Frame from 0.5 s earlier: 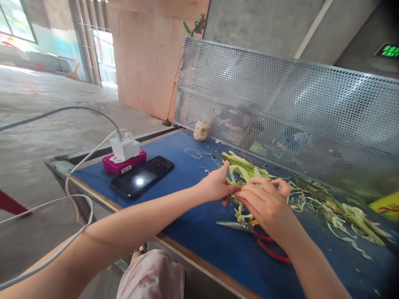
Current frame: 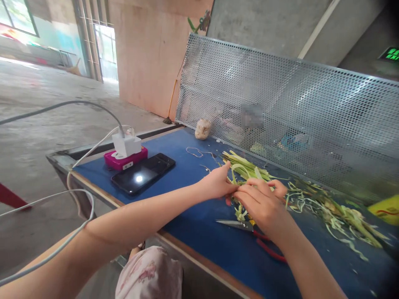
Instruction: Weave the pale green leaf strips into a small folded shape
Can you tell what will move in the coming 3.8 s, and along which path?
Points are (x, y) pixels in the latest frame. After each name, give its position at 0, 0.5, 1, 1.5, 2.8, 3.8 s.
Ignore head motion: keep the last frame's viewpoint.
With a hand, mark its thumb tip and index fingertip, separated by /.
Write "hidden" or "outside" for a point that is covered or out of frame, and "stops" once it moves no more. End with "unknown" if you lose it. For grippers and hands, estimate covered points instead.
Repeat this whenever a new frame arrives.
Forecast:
pale green leaf strip weaving: (237, 179) (240, 182) (240, 182) (240, 183) (240, 193) (236, 175)
left hand: (244, 189)/(238, 166) (245, 193)/(241, 167) (238, 192)/(237, 167) (239, 193)/(239, 169) (244, 198)/(248, 175) (242, 183)/(242, 173)
right hand: (243, 197)/(233, 198) (247, 198)/(237, 201) (247, 201)/(234, 199) (245, 202)/(236, 204) (240, 208)/(239, 213) (239, 199)/(232, 182)

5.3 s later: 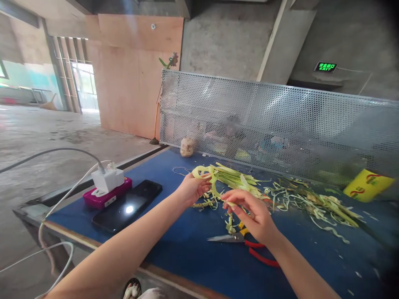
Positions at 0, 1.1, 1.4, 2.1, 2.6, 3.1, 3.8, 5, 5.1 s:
pale green leaf strip weaving: (213, 183) (224, 191) (228, 190) (227, 189) (225, 191) (222, 189) (222, 190) (228, 190) (229, 190)
left hand: (213, 176)/(212, 173) (224, 178)/(228, 179) (226, 188)/(231, 183) (212, 163)/(233, 183) (227, 185)/(231, 184) (221, 174)/(227, 180) (225, 181)/(219, 175) (234, 193)/(234, 182) (235, 193)/(235, 184)
right hand: (234, 207)/(228, 204) (232, 200)/(224, 198) (239, 196)/(229, 192) (238, 198)/(231, 196) (228, 213)/(214, 210) (226, 220)/(221, 221) (229, 199)/(229, 188) (235, 186)/(230, 185) (237, 186)/(233, 187)

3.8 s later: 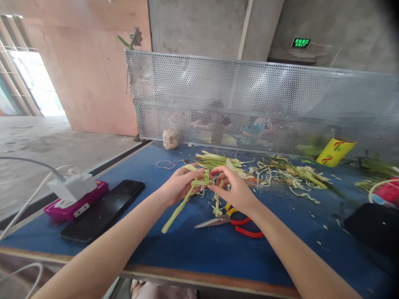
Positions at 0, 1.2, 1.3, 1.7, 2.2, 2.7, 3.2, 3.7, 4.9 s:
pale green leaf strip weaving: (203, 179) (210, 178) (210, 178) (207, 178) (202, 179) (204, 183) (199, 176) (215, 187) (211, 184)
left hand: (205, 170)/(201, 164) (214, 181)/(215, 169) (215, 180)/(216, 171) (212, 175)/(213, 169) (208, 177)/(204, 170) (211, 182)/(203, 168) (206, 174)/(198, 172) (219, 196)/(218, 170) (218, 186)/(214, 171)
right hand: (211, 187)/(211, 176) (216, 173)/(211, 173) (217, 173)/(214, 175) (218, 170)/(215, 174) (219, 177)/(219, 178) (205, 192)/(206, 204) (209, 184)/(206, 189) (213, 173)/(214, 183) (224, 170)/(227, 185)

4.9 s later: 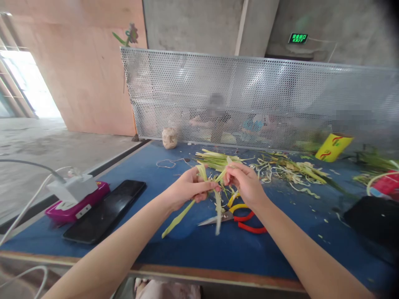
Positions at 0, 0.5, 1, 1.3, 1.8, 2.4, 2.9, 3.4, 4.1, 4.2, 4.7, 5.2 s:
pale green leaf strip weaving: (213, 182) (201, 176) (204, 175) (211, 173) (212, 173) (215, 172) (206, 168) (205, 165) (211, 167) (211, 169) (216, 174) (218, 172)
left hand: (220, 184)/(216, 169) (204, 163)/(193, 151) (208, 166)/(185, 149) (209, 169)/(196, 149) (207, 165)/(201, 152) (217, 188)/(215, 168) (213, 174)/(202, 151) (210, 171)/(198, 160) (211, 175)/(206, 158) (212, 177)/(207, 159) (215, 185)/(217, 161) (217, 186)/(212, 160)
right hand: (225, 167)/(229, 182) (207, 185)/(204, 182) (205, 182)/(201, 182) (210, 173)/(219, 185) (210, 172)/(212, 182) (213, 173)/(212, 173) (213, 175)/(215, 179) (222, 169)/(222, 180) (239, 162)/(236, 160) (223, 170)/(221, 171) (212, 176)/(215, 177) (210, 177)/(218, 184)

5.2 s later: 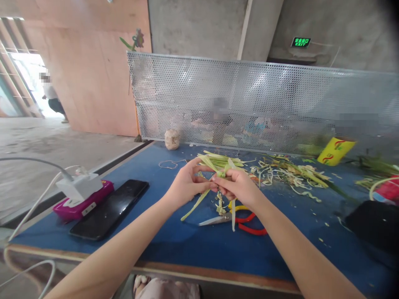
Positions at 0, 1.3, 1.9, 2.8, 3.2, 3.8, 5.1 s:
pale green leaf strip weaving: (220, 174) (216, 173) (209, 169) (197, 164) (203, 170) (205, 169) (206, 174)
left hand: (219, 187)/(214, 162) (201, 157)/(184, 141) (209, 177)/(190, 139) (201, 167)/(171, 145) (207, 177)/(182, 141) (211, 173)/(182, 147) (211, 180)/(184, 147)
right hand: (212, 178)/(220, 185) (219, 164)/(210, 177) (214, 170)/(212, 180) (206, 168)/(199, 172) (214, 166)/(202, 160) (212, 172)/(207, 163) (211, 172)/(209, 169)

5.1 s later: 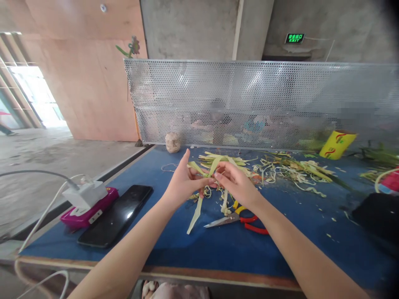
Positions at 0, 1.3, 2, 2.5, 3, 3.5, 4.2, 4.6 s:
pale green leaf strip weaving: (209, 175) (213, 174) (214, 179) (218, 176) (212, 176) (214, 176) (216, 177) (214, 173)
left hand: (215, 181)/(185, 150) (214, 183)/(180, 143) (214, 189)/(192, 159) (217, 192)/(192, 158) (210, 174)/(177, 149) (207, 169)/(173, 145) (218, 188)/(187, 155) (216, 180)/(186, 151)
right hand: (215, 173)/(212, 170) (213, 177)/(207, 180) (216, 176)/(218, 174) (217, 173)/(217, 172) (211, 178)/(214, 181) (214, 172)/(215, 181) (213, 175)/(216, 175) (219, 168)/(209, 168)

